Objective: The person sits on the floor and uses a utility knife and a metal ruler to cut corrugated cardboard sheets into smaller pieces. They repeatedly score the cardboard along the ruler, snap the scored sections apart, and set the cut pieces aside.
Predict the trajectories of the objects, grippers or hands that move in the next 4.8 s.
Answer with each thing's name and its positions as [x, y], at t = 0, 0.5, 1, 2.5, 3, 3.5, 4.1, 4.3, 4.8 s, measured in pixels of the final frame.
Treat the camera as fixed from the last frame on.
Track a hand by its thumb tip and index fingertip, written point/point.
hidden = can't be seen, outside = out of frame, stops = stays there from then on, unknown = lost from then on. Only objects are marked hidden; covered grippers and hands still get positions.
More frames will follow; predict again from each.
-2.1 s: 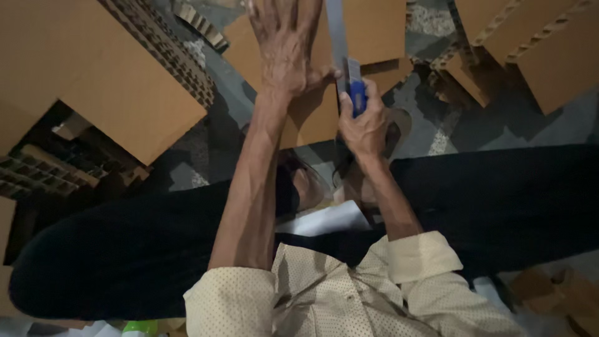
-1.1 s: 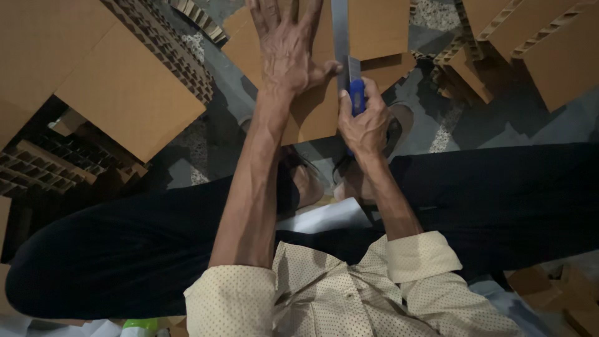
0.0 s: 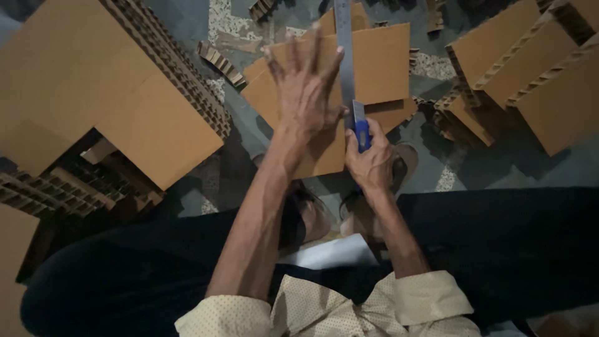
blue utility knife: [361, 132] [363, 77] [357, 59] [359, 65] [356, 58] [355, 70] [360, 116] [361, 129] [378, 122]
metal ruler: [345, 61] [339, 50] [342, 60] [400, 7] [398, 8] [396, 20] [397, 42] [397, 44] [406, 32]
L-shaped honeycomb cardboard piece: [332, 84] [329, 85] [329, 83] [326, 79] [322, 77] [323, 77] [330, 82] [326, 82] [336, 83]
left hand: [343, 116]/[341, 49] [340, 113]/[336, 46] [337, 102]/[344, 44] [328, 162]/[331, 100] [333, 165]/[332, 96] [342, 177]/[333, 98] [334, 168]/[334, 97] [334, 168]/[331, 99] [343, 103]/[312, 27]
right hand: [350, 130]/[360, 121] [360, 80]/[368, 58] [355, 61]/[359, 37] [357, 66]/[365, 42] [354, 65]/[359, 39] [354, 72]/[357, 51] [360, 120]/[360, 100] [361, 131]/[362, 111] [365, 121]/[384, 110]

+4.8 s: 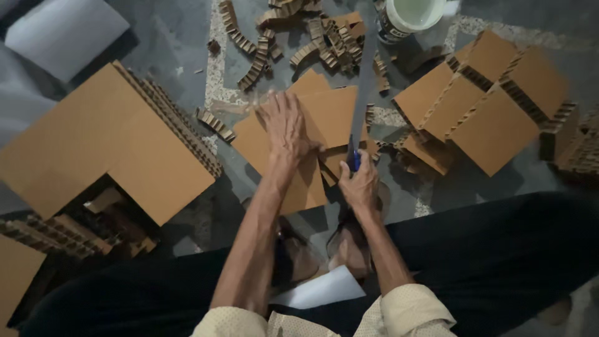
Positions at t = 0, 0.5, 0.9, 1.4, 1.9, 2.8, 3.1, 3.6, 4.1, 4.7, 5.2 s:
blue utility knife: [355, 161] [359, 158] [356, 120] [375, 133] [359, 141] stops
metal ruler: [362, 89] [345, 95] [362, 73] [386, 90] [365, 97] stops
L-shaped honeycomb cardboard piece: [314, 131] [298, 135] [298, 163] [301, 183] [317, 198] [333, 185] [330, 189] [322, 191] [311, 202] [313, 205] [314, 196]
honeycomb cardboard strip: hidden hidden hidden hidden hidden hidden hidden [306, 178] [309, 184] [317, 184] [334, 125]
left hand: [322, 147]/[290, 90] [286, 138]/[267, 135] [266, 157]/[249, 139] [279, 186]/[274, 171] [297, 193]/[297, 179] [321, 237]/[316, 215] [321, 239]/[314, 227] [319, 237]/[318, 215] [314, 228]/[304, 214] [300, 233]/[301, 211] [304, 233]/[302, 207]
right hand: [343, 161]/[358, 151] [354, 167]/[362, 147] [347, 146]/[342, 137] [358, 163]/[350, 145] [361, 160]/[348, 157] [325, 211]/[316, 185] [315, 219]/[310, 199] [302, 202]/[307, 171] [329, 190]/[325, 179] [346, 206]/[339, 171] [349, 150]/[354, 138]

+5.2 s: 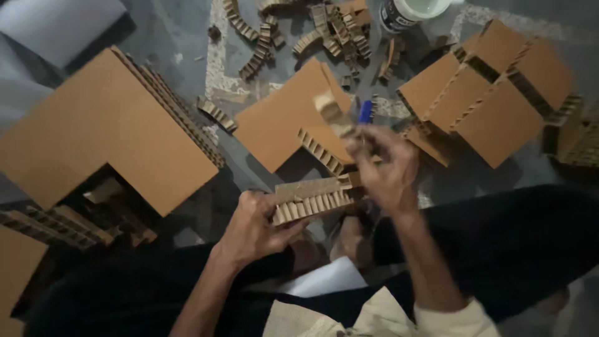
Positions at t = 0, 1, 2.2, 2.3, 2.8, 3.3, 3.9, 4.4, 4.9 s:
L-shaped honeycomb cardboard piece: [316, 187] [318, 185] [326, 198] [323, 202] [315, 201] [322, 171] [309, 191] [315, 187] [304, 157]
honeycomb cardboard strip: [337, 117] [285, 57] stops
honeycomb cardboard strip: hidden [350, 172] [398, 144] [413, 142] [306, 48] stops
left hand: [306, 223]/[304, 198] [304, 228]/[306, 200] [306, 238]/[310, 201] [306, 237]/[307, 200] [311, 239]/[302, 210] [317, 192]/[315, 171] [319, 191]/[306, 185] [325, 225]/[340, 193] [278, 206]/[282, 137]
right hand: [351, 142]/[357, 130] [352, 188]/[358, 158] [393, 162]/[389, 156] [404, 155]/[406, 146] [321, 235]/[315, 169] [358, 182]/[357, 153] [328, 199]/[328, 170] [359, 150]/[360, 149] [369, 166]/[391, 115]

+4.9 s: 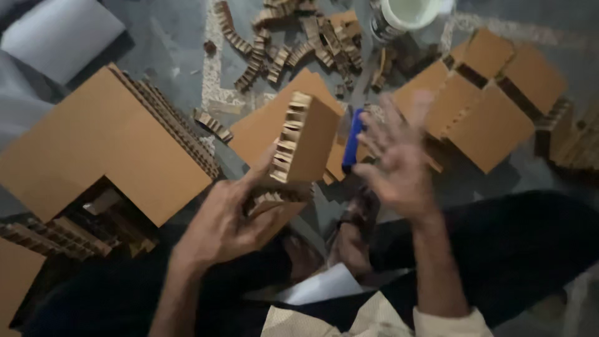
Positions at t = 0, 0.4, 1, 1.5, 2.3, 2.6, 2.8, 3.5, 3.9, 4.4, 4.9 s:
blue utility knife: [353, 139] [353, 139] [353, 139] [357, 155] [361, 164] [374, 175] [346, 159] [266, 105] [267, 103] [282, 123] [345, 168]
metal ruler: [358, 94] [358, 94] [358, 94] [362, 112] [324, 114] [324, 121] [322, 115] [305, 92] stops
L-shaped honeycomb cardboard piece: [298, 164] [508, 156] [485, 95] stops
L-shaped honeycomb cardboard piece: [267, 126] [267, 126] [301, 125] [306, 133] [306, 136] [307, 136] [306, 134] [301, 136] [301, 136] [302, 132] [305, 133]
L-shaped honeycomb cardboard piece: hidden hidden [325, 177] [327, 88] [315, 83] [300, 92] stops
left hand: [271, 213]/[274, 145] [381, 196]/[457, 155] [294, 180]/[264, 119] [276, 155]/[277, 114] [301, 169]/[274, 112] [294, 167]/[275, 111] stops
right hand: [361, 171]/[380, 121] [409, 152]/[410, 140] [420, 155]/[443, 152] [349, 134]/[368, 133] [361, 165]/[358, 166] [372, 183]/[397, 161] [353, 180]/[354, 167] [301, 126]/[296, 111] [295, 123]/[290, 107] [311, 148]/[305, 138] [356, 192]/[365, 176]

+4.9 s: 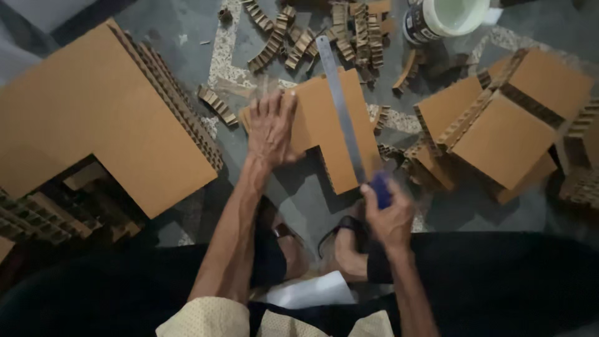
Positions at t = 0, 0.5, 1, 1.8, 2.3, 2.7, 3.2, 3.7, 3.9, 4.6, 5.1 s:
blue utility knife: [380, 188] [373, 182] [354, 180] [345, 203] stops
metal ruler: [341, 110] [341, 110] [338, 118] [316, 135] stops
left hand: [300, 157]/[291, 94] [291, 163]/[292, 98] [317, 167]/[291, 97] [316, 165]/[304, 100] [314, 166]/[303, 100] [313, 165]/[302, 99] [311, 160]/[302, 98] [311, 162]/[300, 97] [312, 163]/[300, 96] [314, 165]/[300, 96] [310, 159]/[300, 97]
right hand: [364, 195]/[375, 179] [355, 191]/[374, 171] [346, 184]/[356, 170] [334, 201]/[336, 191] [335, 201]/[336, 187] stops

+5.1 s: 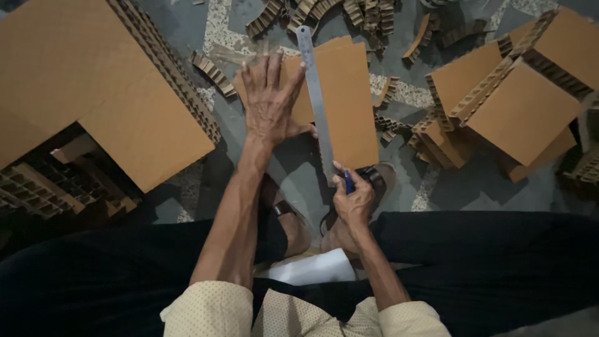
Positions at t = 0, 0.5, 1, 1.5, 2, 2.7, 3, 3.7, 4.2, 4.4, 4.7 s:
blue utility knife: [348, 182] [347, 182] [346, 181] [338, 177] [327, 96] [317, 80] [318, 86] [338, 187] [351, 204] [342, 176] [375, 164]
metal ruler: [317, 105] [316, 104] [316, 102] [311, 105] [309, 106] [310, 101] [311, 104] [311, 102] [308, 104] [313, 109] [338, 99]
left hand: [311, 133]/[303, 64] [312, 133]/[302, 63] [311, 133]/[301, 61] [311, 132]/[297, 63] [308, 133]/[299, 59] [307, 122]/[299, 63] [305, 111]/[302, 55] [311, 131]/[299, 57] [309, 132]/[295, 58] [314, 133]/[302, 58] [310, 132]/[297, 57]
right hand: [337, 177]/[338, 162] [336, 178]/[337, 161] [335, 178]/[337, 161] [331, 176]/[334, 164] [327, 103]/[332, 81] [315, 79]/[314, 56] [316, 86]/[315, 65] [339, 197]/[335, 174] [345, 203]/[352, 186] [327, 179]/[341, 175] [355, 166]/[366, 170]

